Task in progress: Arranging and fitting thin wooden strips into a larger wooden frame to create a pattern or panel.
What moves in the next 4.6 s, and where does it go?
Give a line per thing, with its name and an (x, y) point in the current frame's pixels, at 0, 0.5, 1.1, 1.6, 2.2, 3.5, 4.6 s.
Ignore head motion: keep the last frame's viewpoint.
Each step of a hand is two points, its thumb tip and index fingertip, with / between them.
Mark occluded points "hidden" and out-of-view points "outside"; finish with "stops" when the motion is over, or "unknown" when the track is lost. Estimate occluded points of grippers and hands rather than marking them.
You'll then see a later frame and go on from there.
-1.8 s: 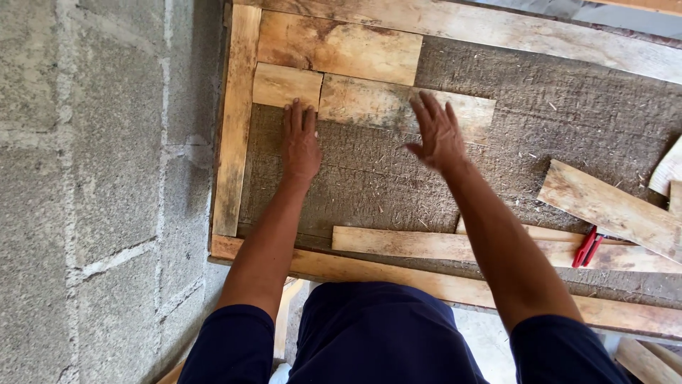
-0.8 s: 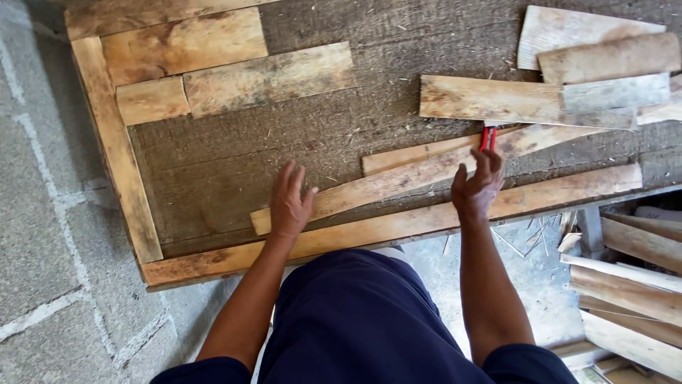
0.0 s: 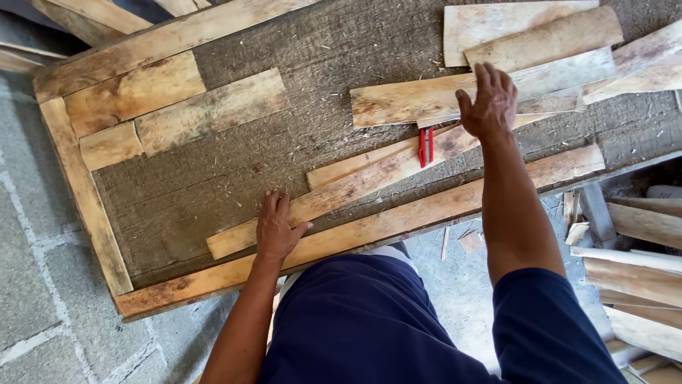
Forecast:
tan curved wood strip: (546, 41) (548, 37) (558, 47) (460, 80) (314, 129) (310, 101) (304, 99)
left hand: (309, 224)/(286, 193) (317, 220)/(291, 197) (318, 216)/(293, 193) (306, 213)/(284, 190) (220, 181)/(216, 178) (227, 134)/(221, 130) (216, 133)/(213, 131)
right hand: (460, 93)/(484, 66) (478, 71)/(496, 53) (492, 57)/(505, 29) unknown

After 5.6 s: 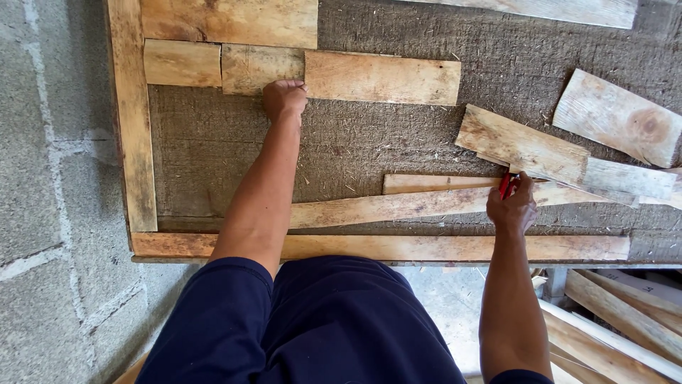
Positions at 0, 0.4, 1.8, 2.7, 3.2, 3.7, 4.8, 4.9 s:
tan curved wood strip: (382, 78) (383, 78) (400, 106) (475, 137) (490, 145) (617, 166) (590, 157) (593, 156)
red utility knife: (508, 186) (509, 185) (462, 199) (462, 175) (477, 172) (581, 207) (590, 193) (577, 185)
wood strip with dark-speckled end: (521, 146) (521, 146) (521, 146) (521, 146) (521, 146) (521, 146) (387, 133) (384, 135)
left hand: (303, 91)/(303, 88) (303, 90)/(302, 90) (326, 120)/(324, 113) (374, 182)/(372, 175) (419, 234)/(419, 227) (466, 136)/(460, 128) (320, 153)/(318, 151) (317, 154)/(314, 151)
right hand: (496, 193)/(524, 176) (497, 194)/(524, 176) (458, 212)/(467, 202) (450, 174)/(459, 151) (460, 185)/(469, 181) (563, 196)/(573, 198) (569, 183)/(584, 183) (555, 175)/(570, 178)

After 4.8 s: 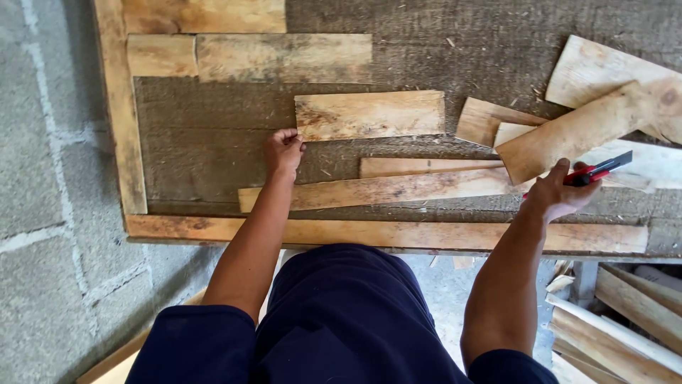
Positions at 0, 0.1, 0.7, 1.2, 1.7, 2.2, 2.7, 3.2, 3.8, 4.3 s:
tan curved wood strip: (575, 131) (573, 128) (548, 132) stops
red utility knife: (586, 175) (566, 165) (357, 127) (360, 127) (360, 127) (359, 127) (359, 126) (358, 127) (358, 130) (358, 138)
left hand: (301, 135)/(299, 133) (297, 135)/(295, 133) (343, 142)/(348, 116) (345, 138)/(351, 114) (346, 138)/(351, 113) (349, 137)/(352, 113) (345, 135)/(350, 112) (343, 139)/(350, 112) (342, 138)/(350, 111) (340, 134)/(351, 109)
right hand: (560, 163)/(577, 163) (541, 154)/(558, 157) (359, 145)/(366, 114) (360, 145)/(366, 110) (362, 145)/(367, 110) (361, 141)/(369, 112) (364, 148)/(366, 113) (364, 149)/(366, 115) (364, 158)/(365, 121) (363, 163)/(364, 128)

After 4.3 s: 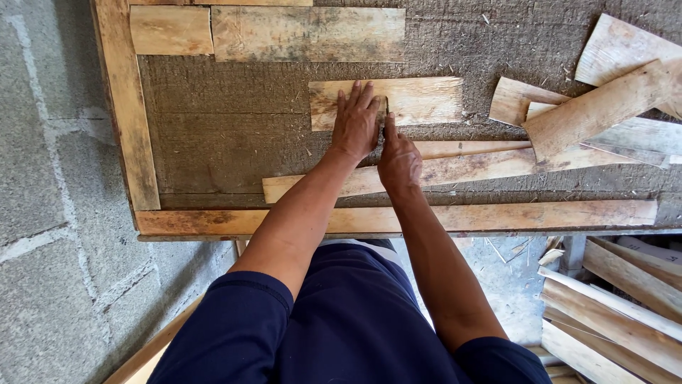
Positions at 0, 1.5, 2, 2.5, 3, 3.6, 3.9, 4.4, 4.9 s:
red utility knife: (387, 124) (386, 139) (385, 144) (385, 149) (387, 115) (385, 102) (384, 104) (386, 123) (388, 147)
right hand: (393, 150)/(394, 114) (395, 169)/(393, 136) (392, 169)/(392, 138) (394, 178)/(392, 144) (388, 127)/(396, 105) (383, 122)/(393, 90) (391, 127)/(393, 90) (400, 147)/(391, 116) (395, 173)/(392, 141)

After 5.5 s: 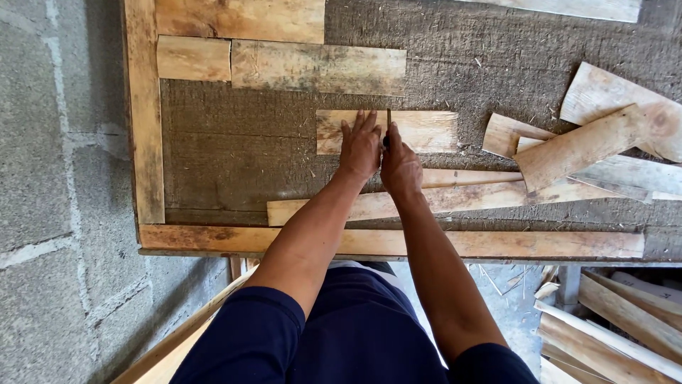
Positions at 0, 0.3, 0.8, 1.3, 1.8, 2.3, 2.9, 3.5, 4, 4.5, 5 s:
red utility knife: (388, 135) (388, 136) (387, 137) (387, 146) (389, 160) (388, 185) (414, 180) hidden hidden hidden (427, 195)
wood strip with dark-speckled end: (385, 131) (385, 132) (385, 134) (385, 135) (388, 135) (351, 138) (354, 130) (354, 130) (352, 130) (338, 149) (339, 148)
small tan wood piece: (194, 59) (194, 59) (194, 59) (194, 59) (194, 59) (194, 59) (194, 59) (197, 59) (198, 62) (242, 124) (377, 115)
left hand: (374, 150)/(377, 128) (380, 150)/(378, 127) (379, 160)/(378, 127) (373, 161)/(376, 128) (376, 151)/(376, 131) (370, 153)/(375, 133) (293, 126)/(285, 111) (206, 75)/(150, 54) (193, 80)/(162, 70) (219, 133)/(218, 128) (315, 153)/(305, 134)
right hand: (385, 148)/(395, 125) (385, 150)/(396, 125) (394, 153)/(394, 125) (397, 167)/(390, 138) (400, 181)/(394, 156) (393, 205)/(392, 181) (408, 185)/(421, 174) (354, 152)/(367, 104) (358, 154)/(362, 103) (348, 171)/(342, 123) (403, 126)/(401, 120)

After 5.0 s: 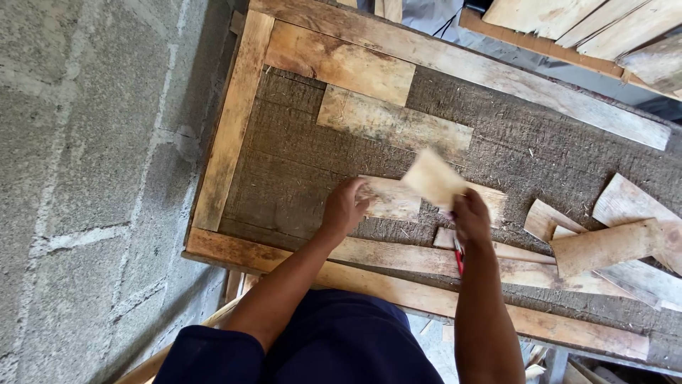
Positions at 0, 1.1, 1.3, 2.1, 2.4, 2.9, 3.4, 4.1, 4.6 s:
wood strip with dark-speckled end: (388, 198) (384, 204) (384, 204) (330, 160) (320, 133) (291, 92) (281, 89) stops
small tan wood piece: (435, 179) (506, 193) stops
wide gray-stained wood strip: (394, 124) (391, 124) (392, 129) (445, 149) stops
left hand: (373, 201)/(366, 180) (349, 208)/(376, 171) (341, 205)/(375, 173) (301, 177)/(305, 129) (287, 151)/(293, 94) (239, 102)/(233, 72) (238, 103)/(239, 79) (256, 105)/(239, 81) (254, 106)/(239, 81)
right hand: (457, 195)/(454, 188) (430, 167)/(423, 110) (437, 170)/(431, 115) (459, 168)/(469, 131) (349, 140)/(347, 141) (315, 99)/(316, 110) (305, 93)/(309, 101) stops

